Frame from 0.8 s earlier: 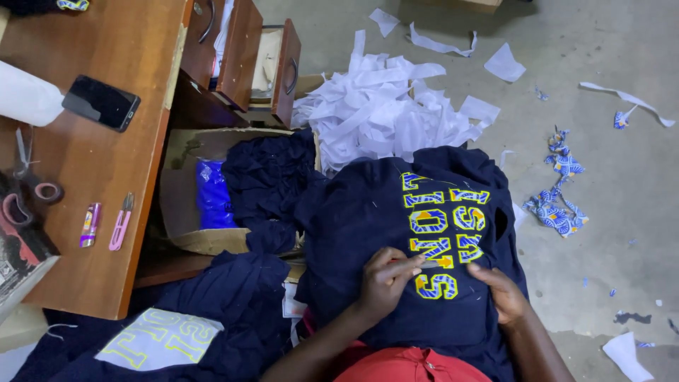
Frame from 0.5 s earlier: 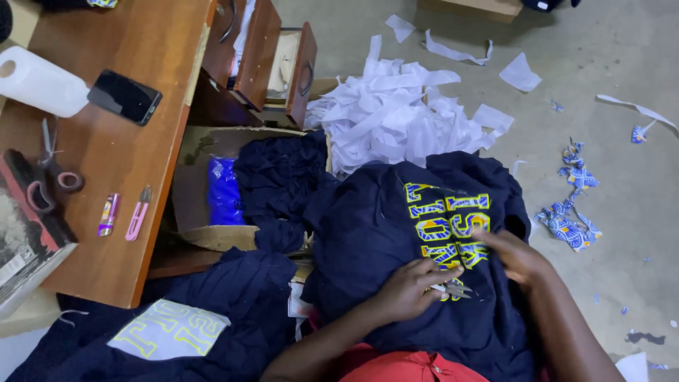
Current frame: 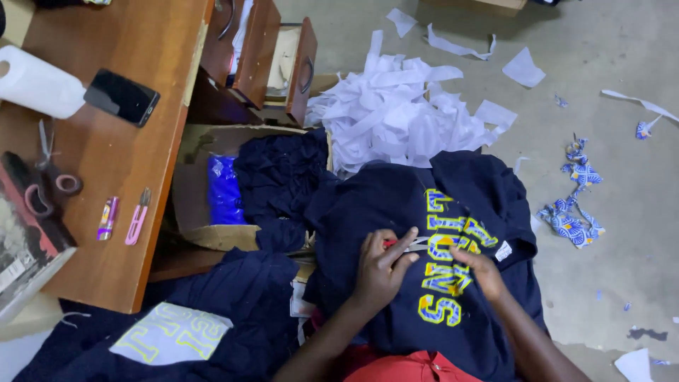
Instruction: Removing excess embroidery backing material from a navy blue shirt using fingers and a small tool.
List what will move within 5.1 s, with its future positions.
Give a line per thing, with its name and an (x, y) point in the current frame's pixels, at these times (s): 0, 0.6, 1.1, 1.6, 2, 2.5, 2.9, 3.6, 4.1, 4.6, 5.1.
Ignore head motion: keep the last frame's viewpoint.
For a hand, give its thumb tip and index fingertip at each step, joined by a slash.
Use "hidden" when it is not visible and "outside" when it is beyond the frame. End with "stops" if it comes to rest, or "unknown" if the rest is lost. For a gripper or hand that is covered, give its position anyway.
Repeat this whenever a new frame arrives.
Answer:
small metal thread snips: (412, 245) (425, 256) (432, 257) (436, 254) (411, 244) (426, 251) (428, 253) (427, 254) (417, 260) (412, 239) (421, 253)
left hand: (419, 259)/(420, 234) (424, 269)/(423, 245) (434, 267)/(426, 243) (433, 267)/(432, 246) (415, 261)/(408, 239) (424, 263)/(421, 244) (424, 266)/(423, 246) (424, 267)/(421, 245) (429, 267)/(418, 237) (423, 249)/(422, 248) (419, 268)/(420, 242)
right hand: (464, 255)/(455, 248) (461, 277)/(454, 259) (460, 278)/(455, 259) (460, 274)/(454, 258) (462, 269)/(455, 257) (460, 272)/(453, 260) (460, 272)/(455, 259) (461, 273)/(455, 260) (467, 272)/(458, 261) (461, 274)/(452, 262) (466, 270)/(456, 259)

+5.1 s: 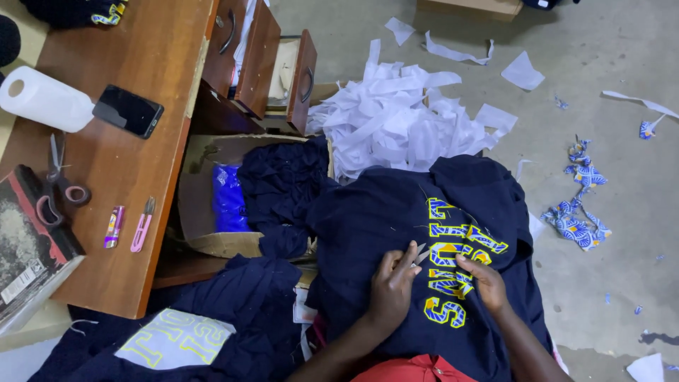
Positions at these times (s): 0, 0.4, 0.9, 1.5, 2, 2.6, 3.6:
left hand: (416, 272)/(415, 245) (420, 269)/(423, 249) (419, 268)/(421, 249) (415, 265)/(414, 241) (404, 261)/(411, 241) (418, 263)/(415, 249) (414, 265)/(416, 253)
right hand: (468, 274)/(458, 263) (466, 276)/(458, 265) (462, 276)/(457, 263) (462, 277)/(456, 264) (465, 258)/(455, 259) (458, 272)/(455, 258) (462, 274)/(454, 262)

